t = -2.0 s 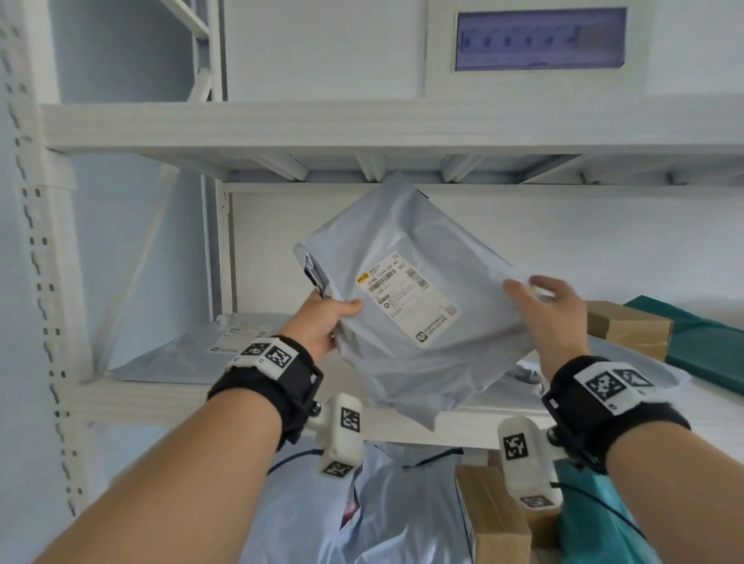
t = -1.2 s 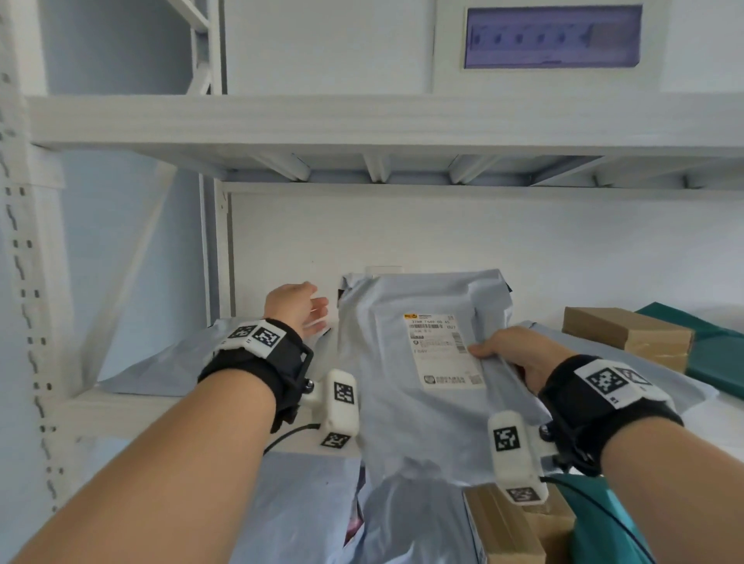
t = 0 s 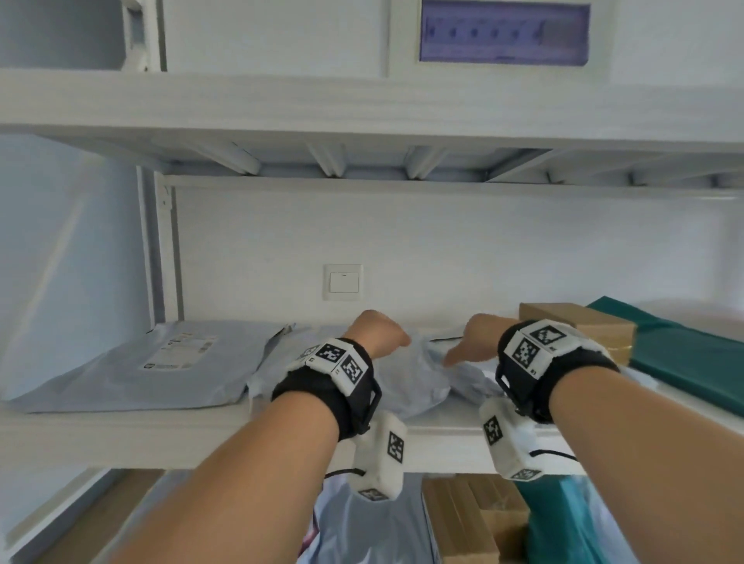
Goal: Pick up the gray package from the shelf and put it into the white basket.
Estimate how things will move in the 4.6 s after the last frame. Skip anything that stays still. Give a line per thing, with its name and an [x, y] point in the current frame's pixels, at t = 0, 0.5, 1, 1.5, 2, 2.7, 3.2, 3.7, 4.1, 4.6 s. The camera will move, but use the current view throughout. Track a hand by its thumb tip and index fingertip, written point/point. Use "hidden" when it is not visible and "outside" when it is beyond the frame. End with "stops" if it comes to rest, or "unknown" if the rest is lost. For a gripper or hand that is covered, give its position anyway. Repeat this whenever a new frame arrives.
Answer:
gray package with plain shipping label: [378, 374] [330, 369] [330, 369] [330, 369] [330, 369] [330, 369] [330, 369] [330, 369] hidden hidden
gray package with blue-bordered sticker: [488, 374] [520, 354] [525, 315] [488, 275] [491, 283] [528, 297] [640, 390] outside outside outside
left hand: [407, 338]/[397, 335] [424, 375]/[410, 368] [441, 364]/[438, 371] [481, 305]/[466, 307] [472, 285]/[449, 282] [494, 305]/[477, 298] [594, 416]/[572, 396] outside outside outside
right hand: [436, 364]/[461, 357] [480, 396]/[500, 387] [587, 280]/[579, 275] [597, 277]/[590, 280] [582, 365]/[572, 351] [567, 384]/[570, 367] [675, 457]/[676, 429] outside outside outside

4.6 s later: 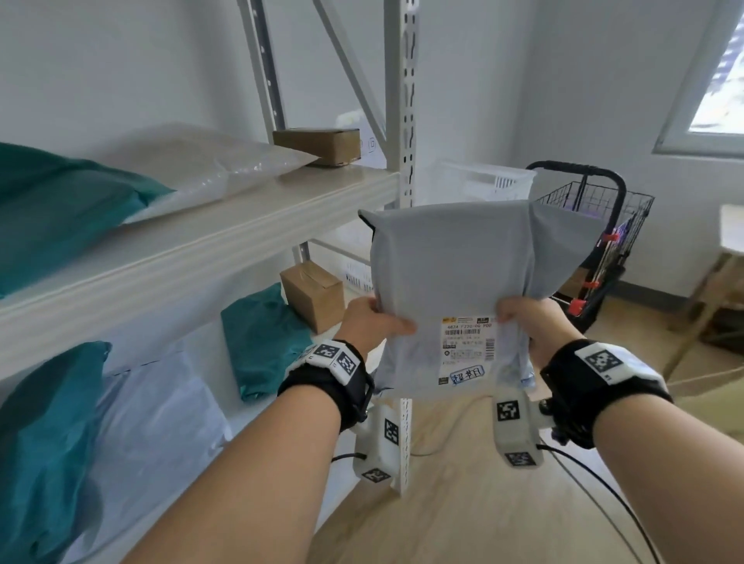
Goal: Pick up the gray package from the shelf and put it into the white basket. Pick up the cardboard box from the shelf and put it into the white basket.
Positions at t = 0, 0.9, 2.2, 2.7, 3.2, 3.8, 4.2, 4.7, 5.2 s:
gray package with blue-bordered sticker: [465, 293] [536, 165] [425, 179] [413, 230] [416, 238] [423, 242] [423, 242] hidden hidden
left hand: [415, 329]/[398, 311] [508, 196]/[496, 193] [401, 195]/[384, 205] unknown
right hand: [500, 319]/[498, 311] [571, 177]/[568, 171] [428, 186]/[428, 188] [414, 235]/[411, 237] [406, 239]/[407, 246] [390, 198]/[396, 200] [384, 191]/[389, 197] [409, 216]/[417, 219] [412, 294]/[413, 297]

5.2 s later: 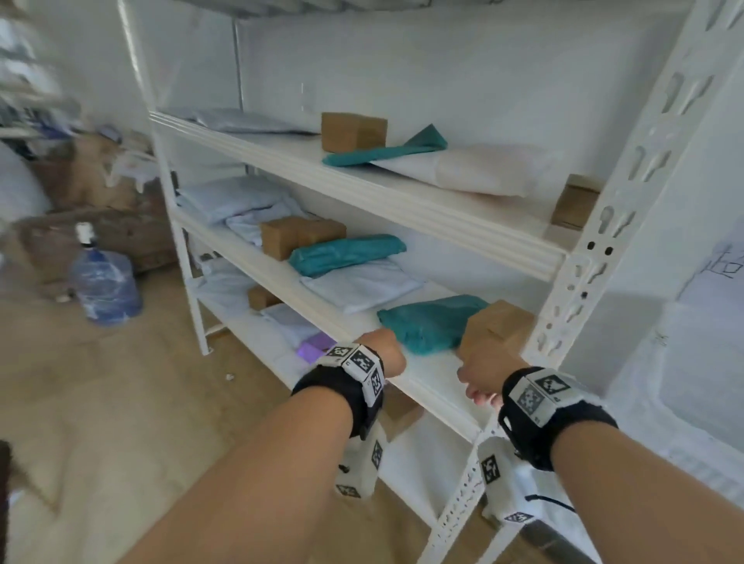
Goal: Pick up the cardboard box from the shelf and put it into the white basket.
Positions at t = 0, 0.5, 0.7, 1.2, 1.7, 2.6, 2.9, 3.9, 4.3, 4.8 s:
cardboard box with label and sticker: [353, 133] [353, 133] [353, 133] [353, 133] [348, 140] [321, 96] [323, 94] [322, 117] [327, 113] [374, 148]
left hand: [388, 357]/[384, 360] [271, 274]/[268, 282] [251, 210]/[247, 214] [254, 135]/[248, 133] [276, 123]/[280, 130] [280, 92]/[290, 117] [281, 81]/[290, 106] [279, 83]/[302, 98] [287, 81]/[294, 92] [311, 95]/[340, 116]
right hand: [468, 374]/[466, 377] [332, 262]/[334, 267] [297, 176]/[301, 190] [300, 78]/[309, 78] [308, 105]/[340, 105] [294, 59]/[306, 76] [303, 61]/[312, 79] [297, 85]/[303, 101] [299, 85]/[308, 99] [341, 114]/[349, 126]

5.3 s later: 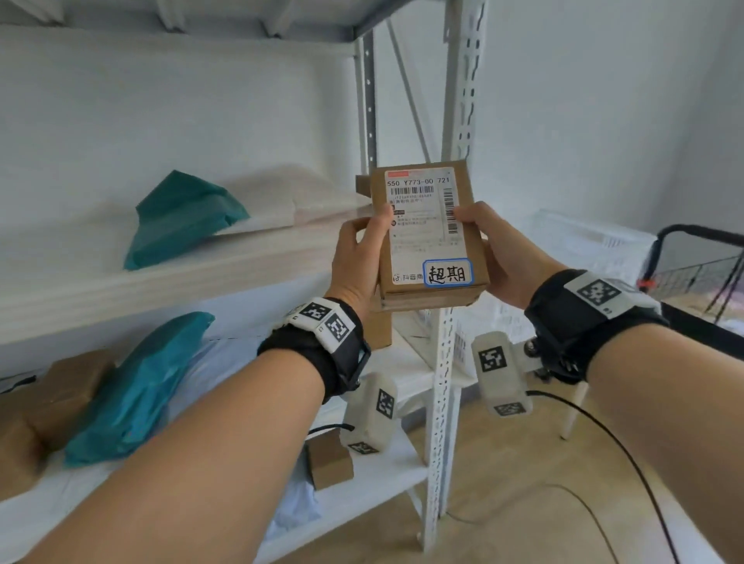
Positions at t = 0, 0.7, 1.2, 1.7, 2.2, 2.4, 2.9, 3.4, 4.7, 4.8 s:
cardboard box with label and sticker: [427, 235] [603, 231] [627, 209] [643, 183] [553, 213] [527, 244] [520, 283] [541, 278] hidden hidden
left hand: [395, 202]/[390, 219] [576, 212]/[559, 224] [609, 188]/[596, 205] [624, 171]/[624, 183] [539, 209]/[537, 215] [515, 240]/[514, 245] [508, 282]/[509, 284] [533, 281]/[533, 282] [487, 236]/[480, 241] [490, 239]/[481, 248]
right hand: [451, 212]/[435, 219] [623, 213]/[610, 220] [653, 195]/[636, 207] [659, 170]/[647, 182] [561, 204]/[558, 212] [532, 235]/[531, 244] [522, 276]/[522, 284] [539, 269]/[528, 270] [502, 229]/[496, 236] [502, 235]/[496, 243]

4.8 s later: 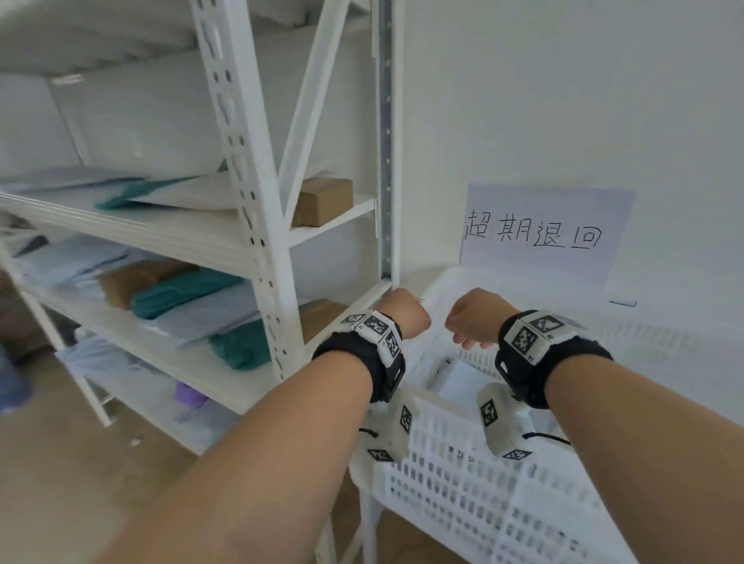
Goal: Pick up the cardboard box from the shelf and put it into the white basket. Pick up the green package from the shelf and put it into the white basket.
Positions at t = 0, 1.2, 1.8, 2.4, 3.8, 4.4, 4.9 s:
green package with label and sticker: [142, 191] [142, 191] [140, 185] [149, 185] [62, 149] [74, 169] [102, 195]
left hand: [426, 317]/[422, 324] [76, 292]/[86, 300] [109, 207]/[103, 188] [109, 212]/[127, 192] [21, 173]/[28, 172] [8, 161]/[25, 157] [33, 189]/[55, 183]
right hand: [456, 322]/[453, 331] [96, 254]/[101, 261] [131, 210]/[140, 178] [130, 210]/[143, 198] outside/[5, 73] [47, 179]/[59, 173] [67, 216]/[88, 208]

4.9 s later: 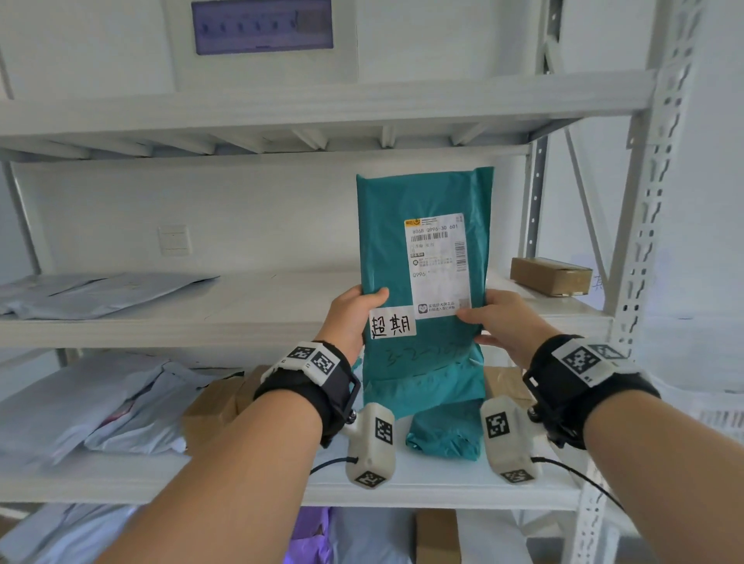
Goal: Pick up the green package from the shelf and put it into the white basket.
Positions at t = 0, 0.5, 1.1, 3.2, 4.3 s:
green package with label and sticker: [424, 291] [576, 338] outside [743, 448] outside
left hand: [388, 293]/[389, 284] [519, 344]/[531, 340] [741, 409]/outside [702, 420]/[700, 424] [710, 344]/[695, 349]
right hand: [459, 314]/[455, 304] [606, 347]/[601, 345] outside outside [736, 342]/[729, 348]

